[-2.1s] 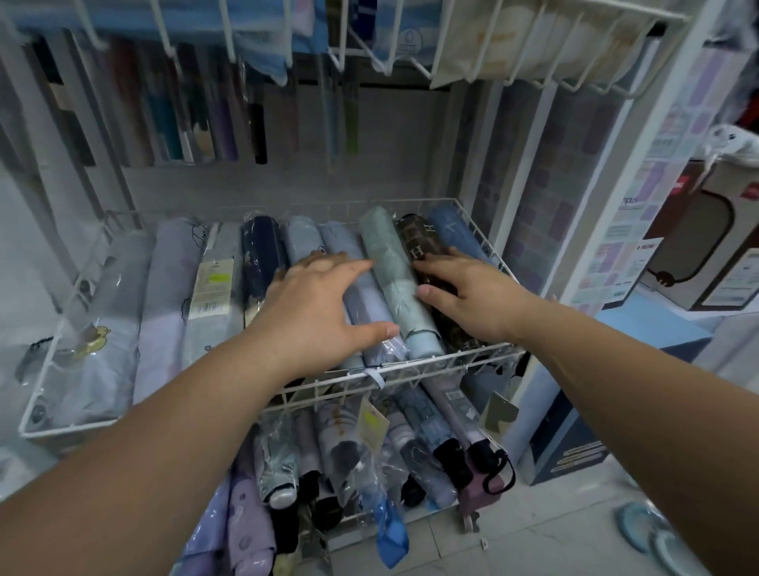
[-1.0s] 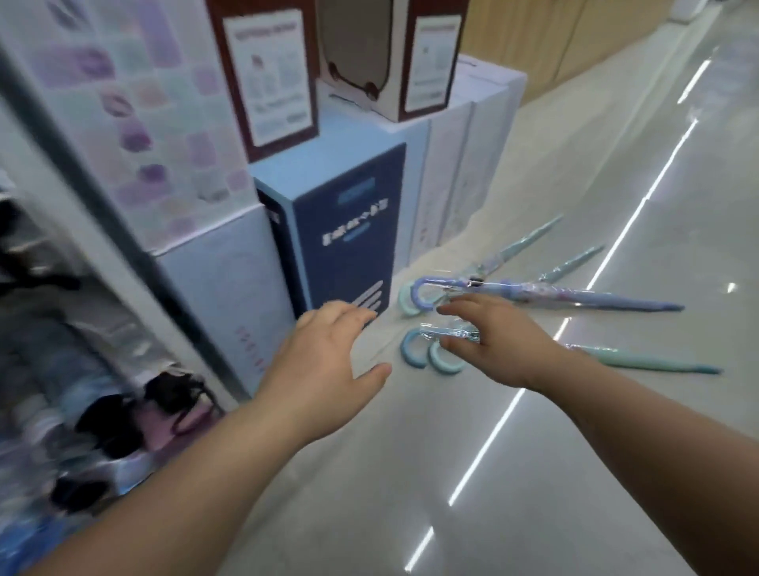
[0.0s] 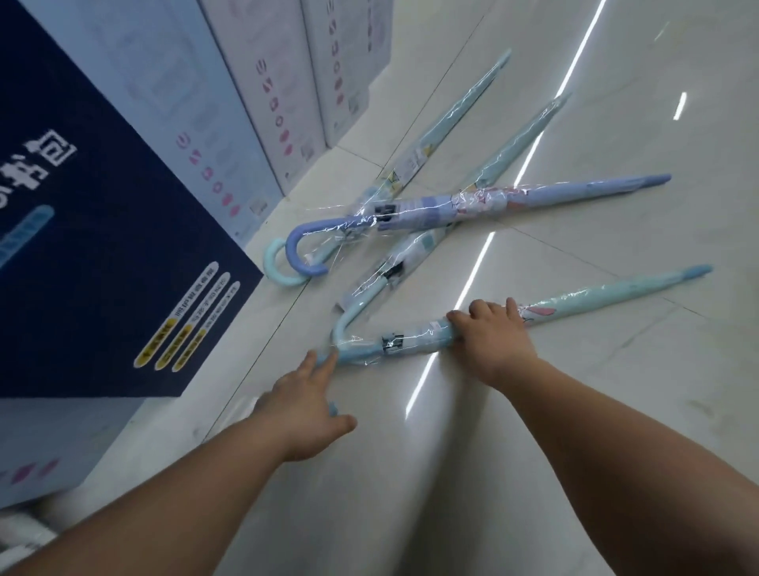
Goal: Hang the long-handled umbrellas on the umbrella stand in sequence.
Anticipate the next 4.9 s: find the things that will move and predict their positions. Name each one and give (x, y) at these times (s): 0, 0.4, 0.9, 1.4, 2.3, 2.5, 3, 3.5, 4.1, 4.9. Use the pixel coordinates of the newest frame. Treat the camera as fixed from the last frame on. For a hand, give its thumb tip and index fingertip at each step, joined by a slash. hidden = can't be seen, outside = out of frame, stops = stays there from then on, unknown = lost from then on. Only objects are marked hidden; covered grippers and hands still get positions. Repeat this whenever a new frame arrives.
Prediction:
mint long umbrella with blue handle and pink cartoon print: (522, 316) (499, 394) outside hidden hidden hidden hidden hidden hidden hidden
left hand: (356, 415)/(333, 346) (334, 433)/(314, 365) outside/(372, 466) unknown
right hand: (463, 337)/(453, 319) (459, 383)/(458, 372) (547, 512)/(572, 520) unknown

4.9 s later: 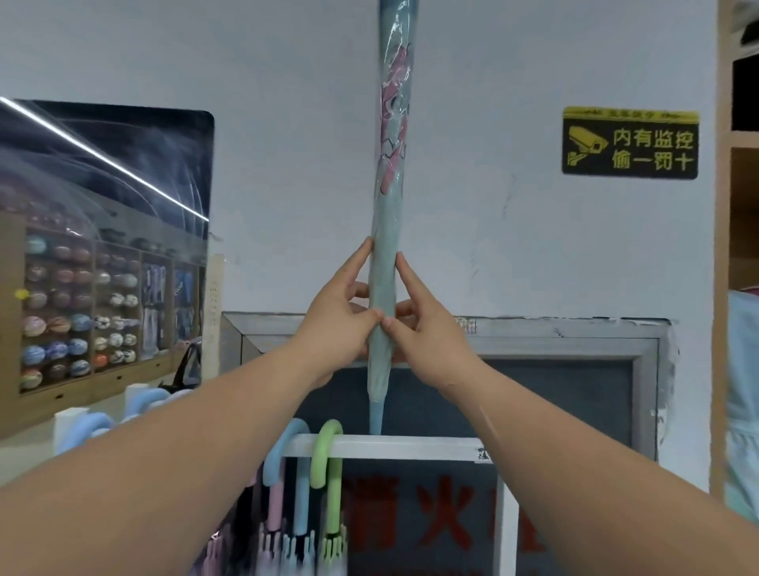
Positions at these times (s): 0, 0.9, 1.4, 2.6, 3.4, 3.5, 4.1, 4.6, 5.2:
mint long umbrella with blue handle and pink cartoon print: (396, 62) (384, 217) (405, 244) (386, 344) (383, 357) (383, 361) (371, 462) (379, 499) (383, 528)
left hand: (379, 311)/(375, 236) (385, 392)/(379, 324) (389, 375)/(396, 346) (381, 412)/(379, 385) (381, 386)/(376, 334) (382, 393)/(376, 334) (368, 354)/(361, 317) (363, 392)/(365, 354) (386, 311)/(369, 274)
right hand: (381, 312)/(397, 248) (390, 386)/(399, 336) (390, 393)/(388, 340) (389, 383)/(391, 346) (380, 390)/(385, 362) (378, 393)/(384, 365) (364, 419)/(368, 396) (375, 395)/(380, 377) (374, 420)/(386, 399)

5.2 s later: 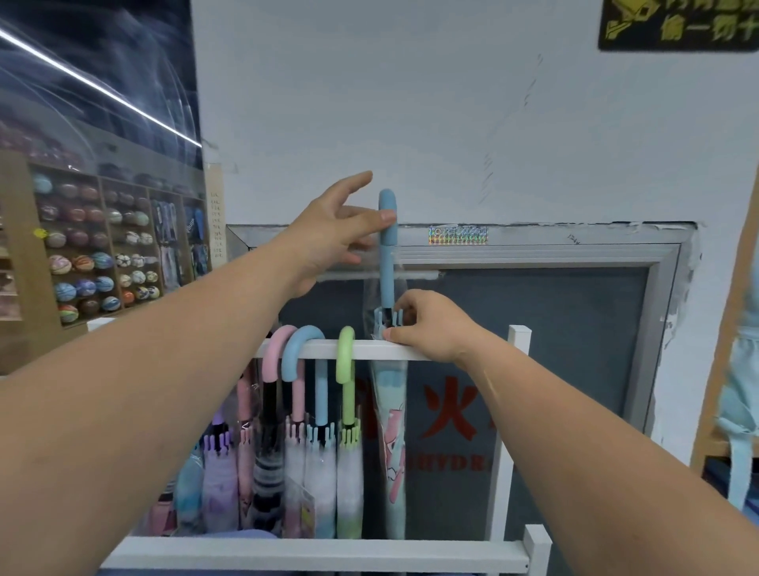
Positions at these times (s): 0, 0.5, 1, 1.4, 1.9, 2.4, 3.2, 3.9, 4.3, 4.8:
mint long umbrella with blue handle and pink cartoon print: (391, 416) (389, 420) (375, 485) (374, 498) (385, 515) stops
left hand: (391, 216)/(373, 180) (416, 237)/(405, 191) (395, 344)/(393, 293) (399, 389)/(390, 327) (381, 397)/(359, 316) (403, 452)/(392, 362) unknown
right hand: (383, 328)/(394, 310) (382, 332)/(393, 315) (396, 301)/(390, 285) (385, 350)/(388, 326) (381, 352)/(377, 326) (505, 459)/(505, 406) unknown

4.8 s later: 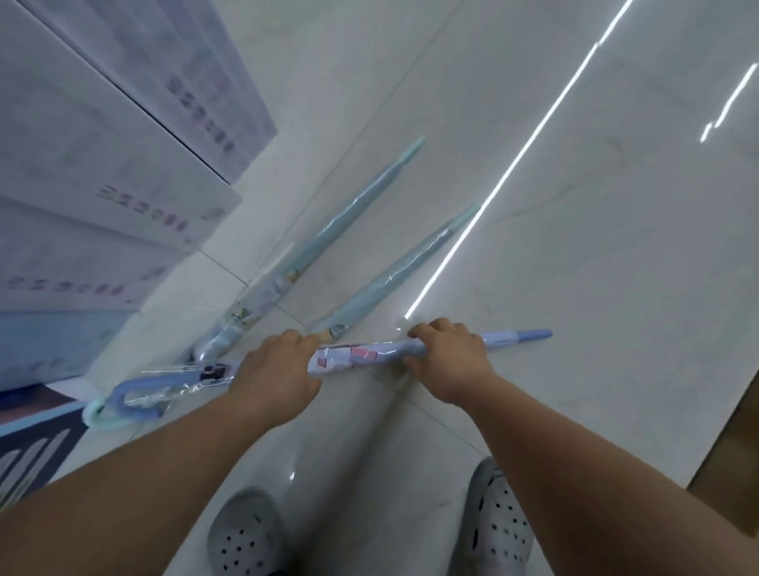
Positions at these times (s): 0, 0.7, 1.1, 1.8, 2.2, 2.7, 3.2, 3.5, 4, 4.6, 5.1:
lavender long umbrella with cartoon print: (336, 359) (341, 368) (395, 408) hidden hidden hidden hidden hidden hidden hidden hidden
left hand: (321, 373)/(323, 336) (306, 370)/(313, 347) (386, 505)/(361, 343) unknown
right hand: (405, 353)/(410, 330) (415, 366)/(416, 359) (658, 553)/(639, 519) unknown

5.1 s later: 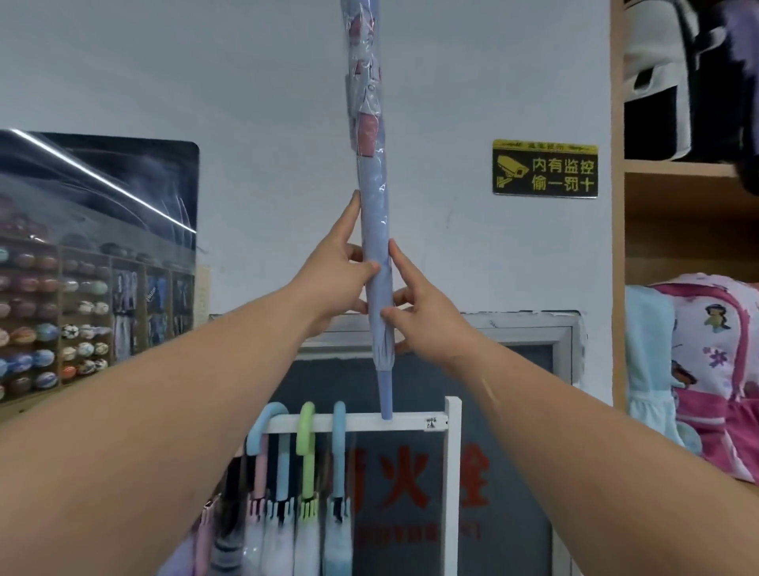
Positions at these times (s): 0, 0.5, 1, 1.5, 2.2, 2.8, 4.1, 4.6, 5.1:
lavender long umbrella with cartoon print: (364, 65) (389, 106) (379, 186) (367, 227) (379, 289) (373, 335) (375, 423) (373, 456) (371, 474)
left hand: (380, 265)/(363, 190) (387, 273)/(368, 208) (380, 332)/(365, 273) (382, 365)/(359, 306) (375, 357)/(363, 313) (372, 367)/(373, 346) (374, 383)/(368, 336) (367, 368)/(363, 336) (376, 381)/(376, 345)
right hand: (383, 303)/(386, 238) (386, 307)/(395, 253) (381, 358)/(384, 313) (376, 328)/(384, 286) (378, 390)/(382, 335) (377, 384)/(374, 357) (379, 365)/(380, 348) (373, 392)/(373, 370) (380, 284)/(385, 263)

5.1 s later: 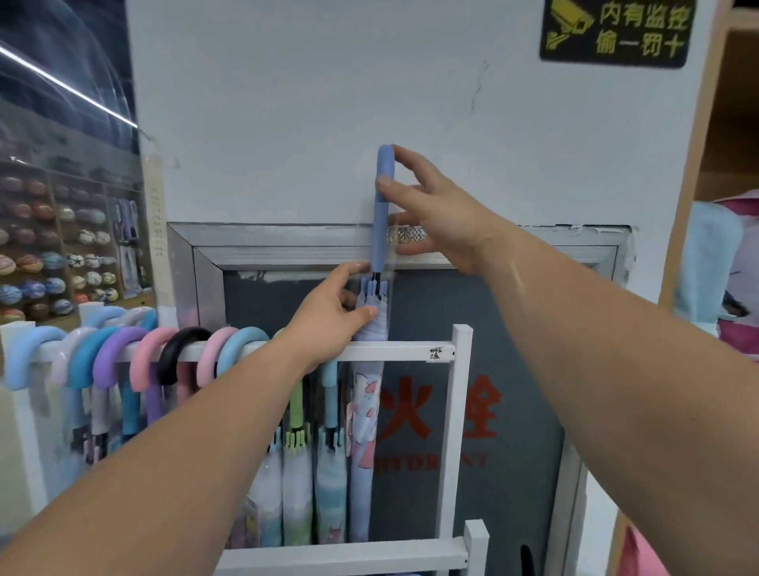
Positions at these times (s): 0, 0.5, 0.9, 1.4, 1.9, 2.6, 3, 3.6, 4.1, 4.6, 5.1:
lavender long umbrella with cartoon print: (365, 410) (368, 423) (368, 467) (366, 531) (363, 536) outside hidden hidden hidden hidden hidden
left hand: (374, 305)/(375, 262) (374, 316)/(378, 277) (359, 350)/(353, 302) (346, 390)/(339, 316) (343, 397)/(336, 314) outside/(525, 550) unknown
right hand: (379, 177)/(388, 153) (377, 209)/(383, 161) (378, 288)/(379, 235) (359, 383)/(363, 322) (364, 394)/(360, 326) outside unknown

